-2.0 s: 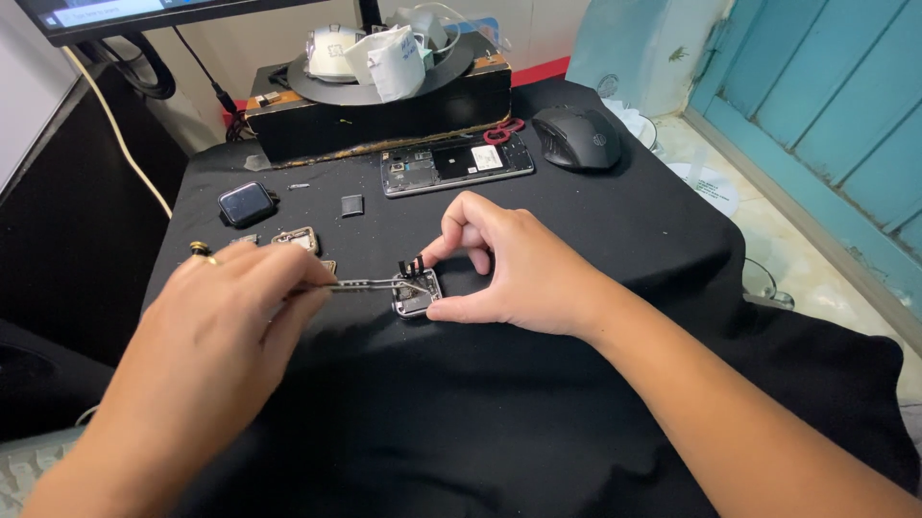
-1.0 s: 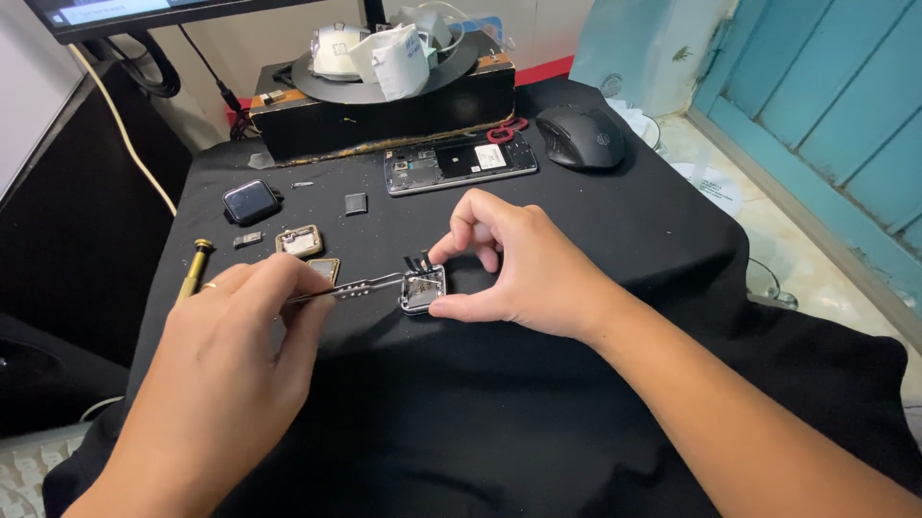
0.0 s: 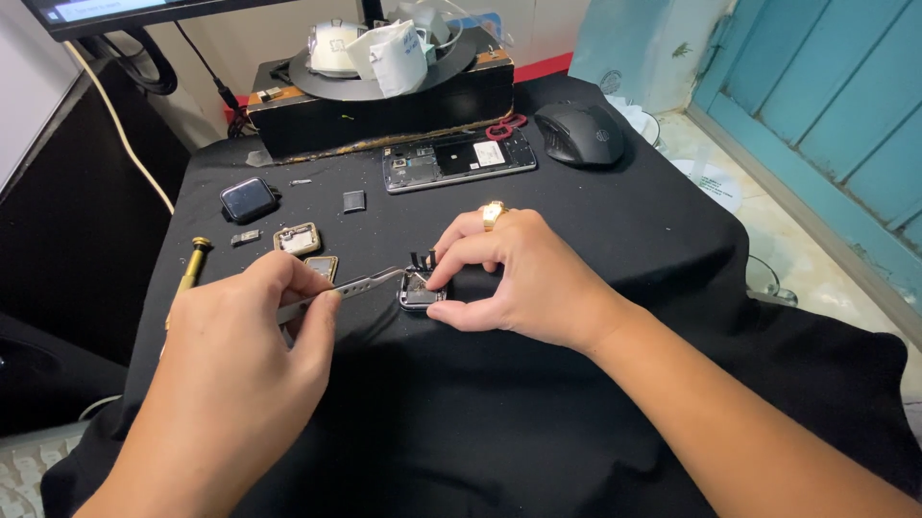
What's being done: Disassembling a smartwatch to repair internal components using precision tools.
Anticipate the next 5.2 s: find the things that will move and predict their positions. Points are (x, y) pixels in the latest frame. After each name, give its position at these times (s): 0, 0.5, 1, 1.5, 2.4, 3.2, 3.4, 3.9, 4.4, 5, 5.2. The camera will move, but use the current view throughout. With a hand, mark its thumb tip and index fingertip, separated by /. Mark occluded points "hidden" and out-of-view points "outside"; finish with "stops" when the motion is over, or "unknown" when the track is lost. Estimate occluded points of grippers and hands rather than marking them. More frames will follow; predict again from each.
curved metal tweezers: (346, 291) (347, 291) (343, 289) (319, 278) (192, 360) (275, 188) (317, 179) (311, 195) stops
brass screwdriver with red band: (187, 355) (187, 355) (187, 355) (187, 355) (187, 355) (187, 355) (187, 355) (187, 355) (177, 321) (271, 237) (280, 231)
thin silver metal bracket: hidden hidden hidden (412, 268) (269, 309) (272, 310) (272, 310) (272, 310) (272, 310) hidden hidden
left hand: (327, 300)/(321, 311) (333, 299)/(331, 317) (325, 294)/(331, 316) (304, 287)/(309, 316) (169, 385)/(188, 402) (261, 199)/(259, 200) (305, 193)/(305, 189) (162, 292)/(165, 300) (197, 323)/(181, 366) (293, 235)/(250, 208) (306, 232)/(227, 174)
right hand: (431, 314)/(431, 299) (430, 314)/(430, 299) (430, 314)/(429, 296) (432, 315)/(426, 272) (432, 312)/(439, 270) (435, 312)/(449, 260) (434, 313)/(450, 258) (432, 310)/(411, 259) (427, 311)/(420, 263) (427, 325)/(425, 271) (425, 325)/(424, 270)

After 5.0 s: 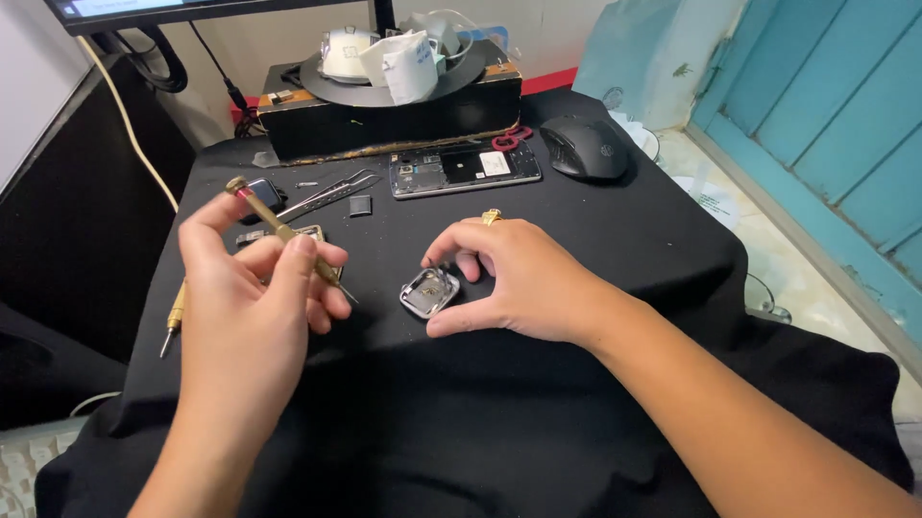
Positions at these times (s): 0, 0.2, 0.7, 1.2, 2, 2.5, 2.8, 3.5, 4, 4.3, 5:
brass screwdriver with red band: (291, 239) (302, 234) (356, 226) (354, 241) (352, 265) (360, 267) (354, 267) (374, 266) (374, 258) (377, 263) (367, 265)
left hand: (303, 237)/(261, 209) (317, 234)/(241, 175) (366, 237)/(290, 171) (360, 245)/(282, 191) (366, 264)/(284, 213) (375, 274)/(301, 213) (375, 273)/(300, 212) (387, 282)/(348, 198) (394, 284)/(359, 199) (391, 290)/(353, 201) (372, 285)/(297, 203)

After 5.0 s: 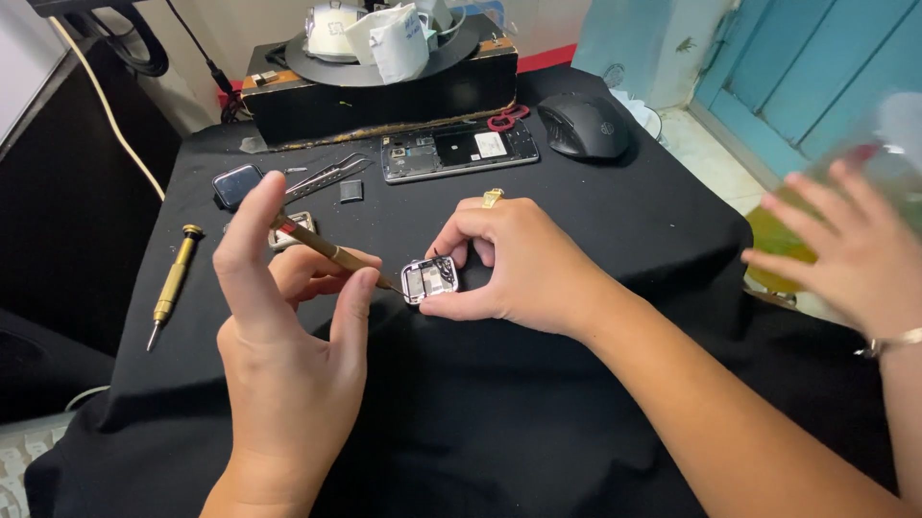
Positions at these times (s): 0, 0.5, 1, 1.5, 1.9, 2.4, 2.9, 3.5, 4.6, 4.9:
brass screwdriver with red band: (339, 255) (343, 257) (338, 255) (140, 285) (161, 295) (61, 303) (303, 266) (331, 254) (319, 253) (324, 257)
left hand: (360, 275)/(275, 189) (364, 276)/(283, 191) (356, 271)/(273, 186) (176, 285)/(122, 262) (183, 296)/(145, 283) (80, 294)/(62, 283) (325, 268)/(297, 251) (347, 255)/(320, 243) (327, 250)/(307, 246) (334, 253)/(313, 247)
right hand: (424, 312)/(429, 277) (422, 313)/(430, 275) (424, 313)/(428, 273) (419, 317)/(446, 268) (428, 314)/(418, 262) (425, 322)/(418, 269) (423, 327)/(422, 276) stops

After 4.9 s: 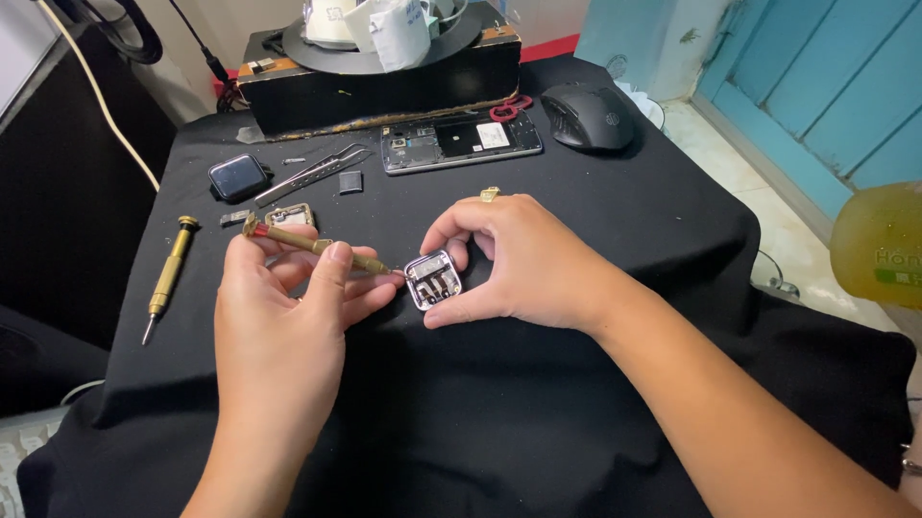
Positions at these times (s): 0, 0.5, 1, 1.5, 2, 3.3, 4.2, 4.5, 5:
brass screwdriver with red band: (324, 249) (329, 254) (328, 256) (318, 253) (316, 248) (376, 274) (387, 265) (408, 260) (407, 253)
left hand: (335, 245)/(313, 239) (338, 250)/(318, 244) (336, 254)/(311, 241) (328, 249)/(304, 241) (326, 242)/(302, 237) (390, 282)/(358, 273) (398, 281)/(376, 257) (400, 278)/(415, 209) (410, 269)/(435, 179)
right hand: (427, 326)/(423, 266) (428, 325)/(423, 262) (429, 326)/(424, 260) (431, 339)/(445, 263) (433, 345)/(439, 270) (423, 328)/(451, 285) (422, 316)/(449, 282) (419, 313)/(449, 281) (432, 310)/(464, 274)

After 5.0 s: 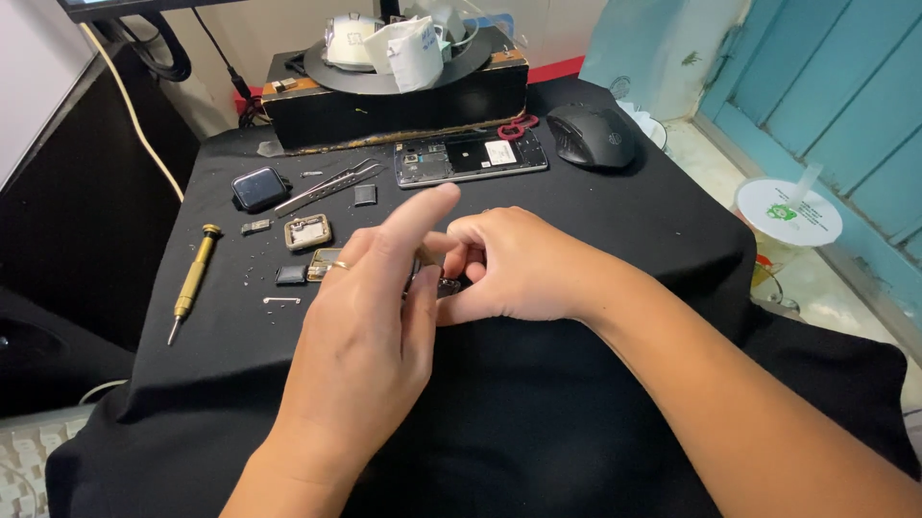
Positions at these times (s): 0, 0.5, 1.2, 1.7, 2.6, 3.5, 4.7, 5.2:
open silver smartwatch case: (447, 288) (446, 287) (447, 288) (445, 290) (426, 287) (434, 275) (449, 282) (446, 286)
curved metal tweezers: (329, 187) (329, 187) (329, 187) (329, 187) (329, 187) (329, 187) (340, 178) (324, 122)
brass screwdriver with red band: (418, 263) (411, 259) (421, 259) (404, 252) (310, 243) (143, 289) (418, 240) (418, 240)
left hand: (420, 278)/(445, 195) (413, 272)/(423, 195) (420, 273)/(438, 193) (416, 275)/(401, 183) (323, 253)/(226, 182) (148, 282)/(120, 281) (342, 187)/(340, 174) (309, 136)/(301, 141)
right hand: (439, 317)/(470, 284) (422, 319)/(460, 289) (425, 321)/(463, 287) (424, 323)/(459, 290) (437, 313)/(438, 280) (430, 306)/(425, 264) (451, 314)/(427, 270) (445, 323)/(428, 271)

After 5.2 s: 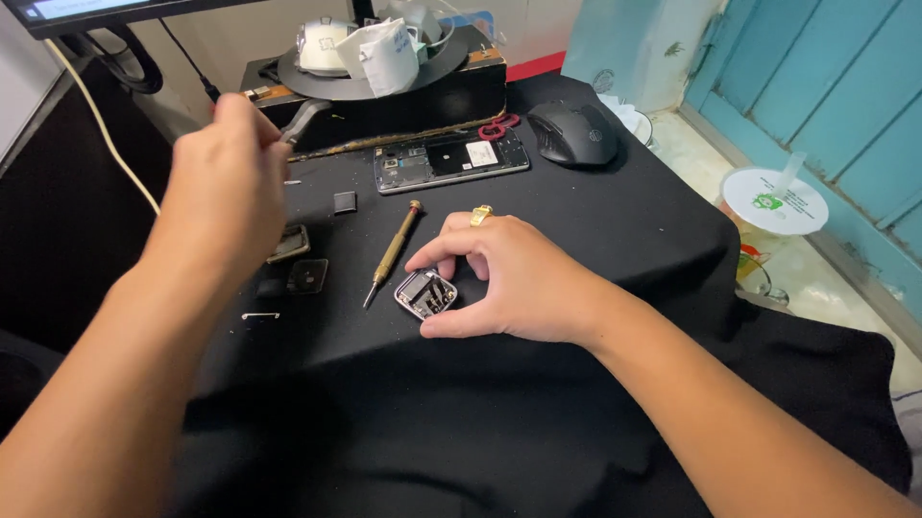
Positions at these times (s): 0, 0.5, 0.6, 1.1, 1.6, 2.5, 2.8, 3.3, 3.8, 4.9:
curved metal tweezers: (292, 131) (330, 326) (333, 320) (343, 312) (346, 313) (350, 313) (351, 314) (353, 305) (342, 315) (271, 220)
small dark rectangular watch module: (413, 285) (411, 286) (412, 286) (413, 287) (413, 287) (415, 284) (416, 284) (415, 283) (412, 285) (323, 210)
left hand: (280, 145)/(272, 150) (346, 329)/(349, 339) (353, 321)/(355, 327) (367, 315)/(369, 318) (369, 313)/(373, 315) (370, 317)/(367, 323) (372, 319)/(363, 317) (363, 315)/(365, 321) (362, 310)/(377, 325) (264, 222)/(272, 246)

